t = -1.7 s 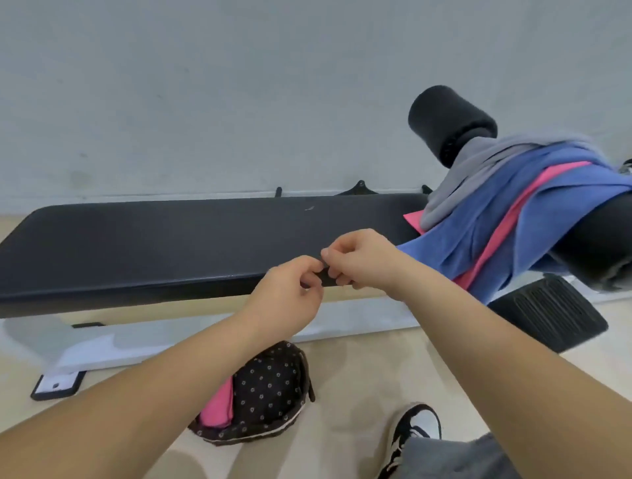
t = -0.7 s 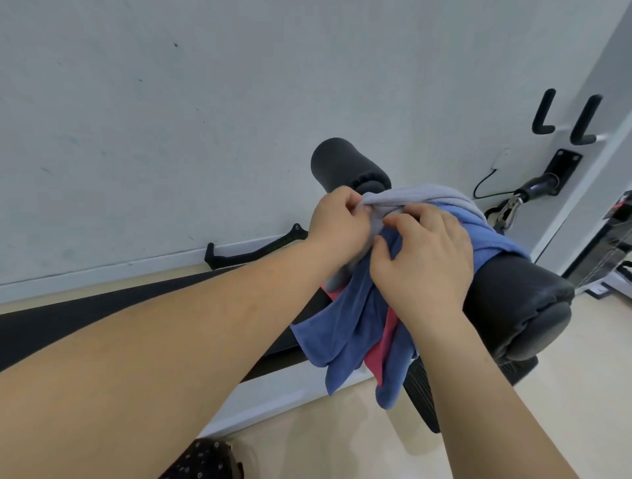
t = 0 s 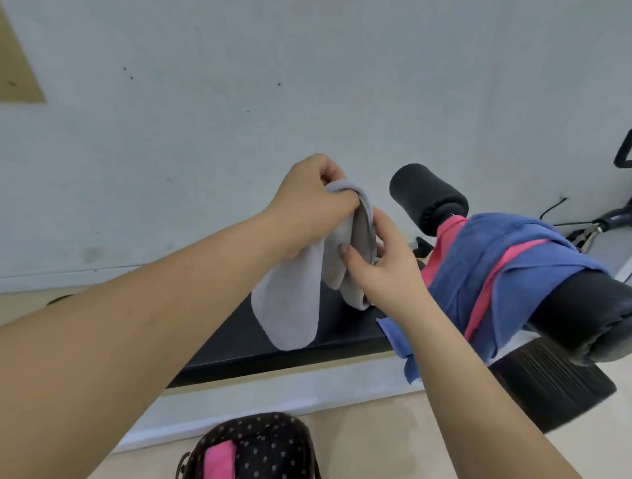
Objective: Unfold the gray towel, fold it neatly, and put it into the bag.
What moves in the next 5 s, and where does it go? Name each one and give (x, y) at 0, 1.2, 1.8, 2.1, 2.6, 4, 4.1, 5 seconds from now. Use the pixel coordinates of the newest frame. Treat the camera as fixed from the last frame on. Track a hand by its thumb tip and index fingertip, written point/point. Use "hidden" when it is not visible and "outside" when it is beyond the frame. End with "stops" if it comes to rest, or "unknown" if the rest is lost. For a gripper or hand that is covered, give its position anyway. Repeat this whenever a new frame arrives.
gray towel: (314, 267) (178, 367) (210, 366) (227, 359) (239, 334) (237, 308) (234, 308) (182, 333)
left hand: (349, 194)/(343, 188) (164, 304)/(162, 326) (136, 319)/(119, 341) (107, 327)/(131, 326) (127, 302)/(149, 296) (108, 296)/(89, 306) (102, 316)/(65, 330) (77, 310)/(77, 304)
right hand: (344, 249)/(346, 214) (240, 332)/(242, 348) (337, 305)/(312, 297) (341, 294)/(328, 291) (328, 266)/(324, 270) (154, 323)/(177, 293) (153, 323)/(177, 295) (165, 272)/(169, 268)

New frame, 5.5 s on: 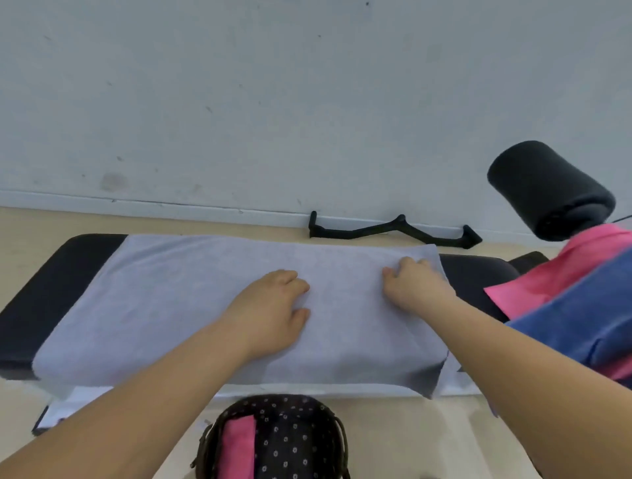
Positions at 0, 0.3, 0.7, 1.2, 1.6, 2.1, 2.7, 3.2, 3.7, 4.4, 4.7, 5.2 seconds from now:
gray towel: (237, 296) (239, 298) (256, 305) (266, 316) (276, 316) (305, 303) (302, 290) (308, 321) (254, 303) (230, 320) (279, 323) (292, 333)
left hand: (307, 305)/(306, 285) (315, 286)/(306, 285) (346, 295)/(339, 289) (387, 366)/(386, 340) (441, 373)/(433, 348) (458, 279)/(444, 287) (472, 257)/(475, 252) (330, 221)/(334, 197) (159, 267)/(156, 245) (181, 274)/(145, 276) (241, 289)/(228, 296) (238, 308)/(218, 311)
right hand: (389, 267)/(404, 268) (440, 270)/(442, 278) (433, 266)/(447, 268) (477, 345)/(480, 354) (491, 361)/(480, 367) (493, 348)/(497, 339) (520, 356)/(514, 360) (357, 336)/(353, 306) (170, 350)/(175, 360) (264, 294)/(272, 282) (312, 303)/(331, 320) (288, 258)/(293, 243)

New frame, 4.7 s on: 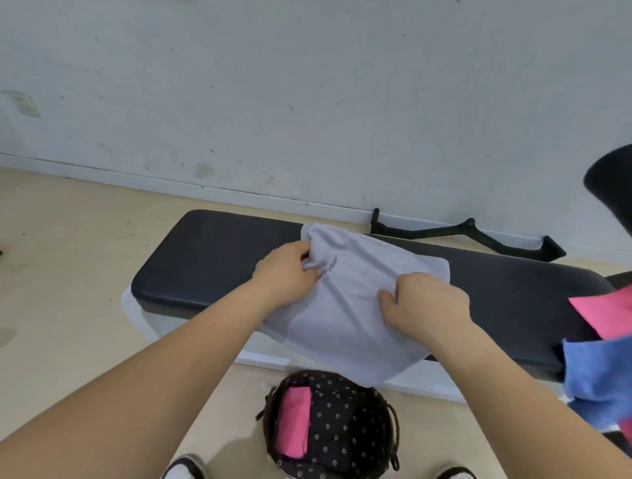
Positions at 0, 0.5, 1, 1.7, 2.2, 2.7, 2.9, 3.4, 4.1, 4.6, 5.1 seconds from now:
gray towel: (354, 299) (363, 312) (362, 309) (366, 312) (426, 333) (409, 339) (389, 328) (375, 327) (388, 319) (379, 295) (377, 293)
left hand: (322, 265)/(310, 271) (318, 281)/(302, 281) (297, 298)/(282, 299) (294, 274)/(292, 276) (341, 294)/(342, 298) (314, 280)/(316, 280) (295, 259)/(307, 262) (311, 246)/(301, 260) (325, 252)/(298, 250) (316, 219)/(314, 215) (359, 295)/(347, 265)
right hand: (386, 286)/(401, 303) (364, 244)/(367, 231) (336, 239)/(341, 229) (391, 236)/(401, 236) (523, 269)/(542, 269) (501, 280)/(511, 278) (499, 269)/(514, 268) (502, 301)/(494, 298) (495, 282)/(492, 258) (453, 235)/(456, 226) (405, 293)/(414, 268)

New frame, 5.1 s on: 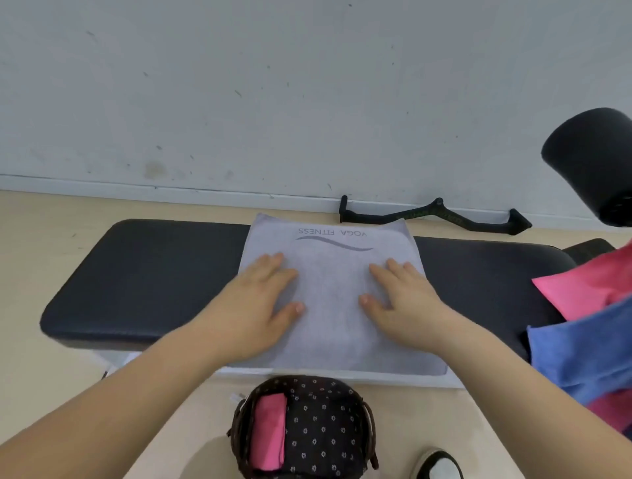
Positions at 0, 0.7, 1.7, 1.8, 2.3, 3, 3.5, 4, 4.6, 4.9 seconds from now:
gray towel: (331, 296) (331, 296) (330, 296) (332, 309) (337, 311) (334, 302) (335, 301) (325, 296) (289, 295) (334, 304)
left hand: (307, 305)/(297, 269) (252, 365)/(286, 314) (213, 335)/(226, 350) (207, 346)/(214, 362) (224, 273)/(242, 283) (265, 247)/(264, 251) (274, 253)/(248, 247) (287, 272)/(279, 270) (244, 237)/(246, 243) (329, 252)/(328, 247)
right hand: (361, 294)/(371, 263) (365, 373)/(363, 309) (432, 357)/(419, 365) (448, 369)/(447, 380) (442, 291)/(438, 301) (413, 261)/(411, 270) (410, 255)/(422, 245) (333, 306)/(340, 267) (300, 325)/(302, 290) (379, 273)/(377, 293)

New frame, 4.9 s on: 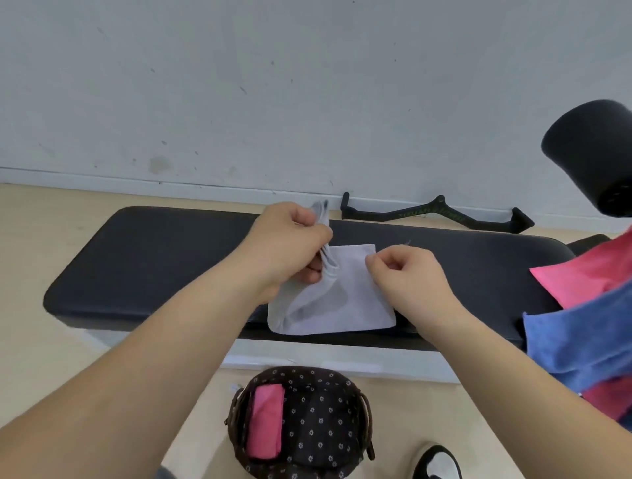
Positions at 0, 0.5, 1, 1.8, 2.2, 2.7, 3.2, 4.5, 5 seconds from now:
gray towel: (331, 288) (340, 283) (341, 287) (310, 286) (327, 291) (351, 285) (340, 294) (330, 422) (320, 406)
left hand: (325, 234)/(324, 230) (362, 263)/(377, 266) (315, 264)/(291, 263) (308, 265)/(297, 265) (331, 267)/(324, 262) (355, 271)/(352, 273) (356, 289)/(331, 253) (352, 476)/(351, 429) (332, 443)/(329, 429)
right hand: (374, 257)/(373, 277) (375, 260)/(377, 280) (375, 278)/(380, 287) (305, 312)/(321, 251) (305, 317)/(326, 260) (362, 303)/(356, 299) (362, 271)/(356, 293) (325, 405)/(326, 400) (320, 402)/(321, 401)

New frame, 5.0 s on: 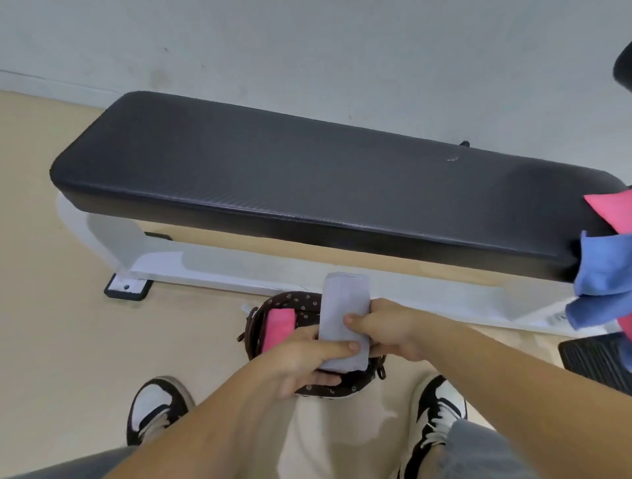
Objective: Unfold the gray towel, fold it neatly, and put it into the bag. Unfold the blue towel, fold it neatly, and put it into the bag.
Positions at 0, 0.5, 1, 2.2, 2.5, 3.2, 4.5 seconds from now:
gray towel: (345, 321) (306, 333) (309, 339) stops
blue towel: (604, 272) (604, 272) (604, 272) (604, 272) (604, 272) (597, 269) (496, 155)
left hand: (361, 350)/(354, 341) (292, 344)/(291, 344) (301, 363)/(312, 329) (320, 309)/(332, 312) (430, 265)/(435, 268) outside outside
right hand: (345, 317)/(343, 319) (311, 337)/(312, 338) (315, 337)/(312, 341) (354, 270)/(353, 303) (447, 234)/(433, 266) outside outside

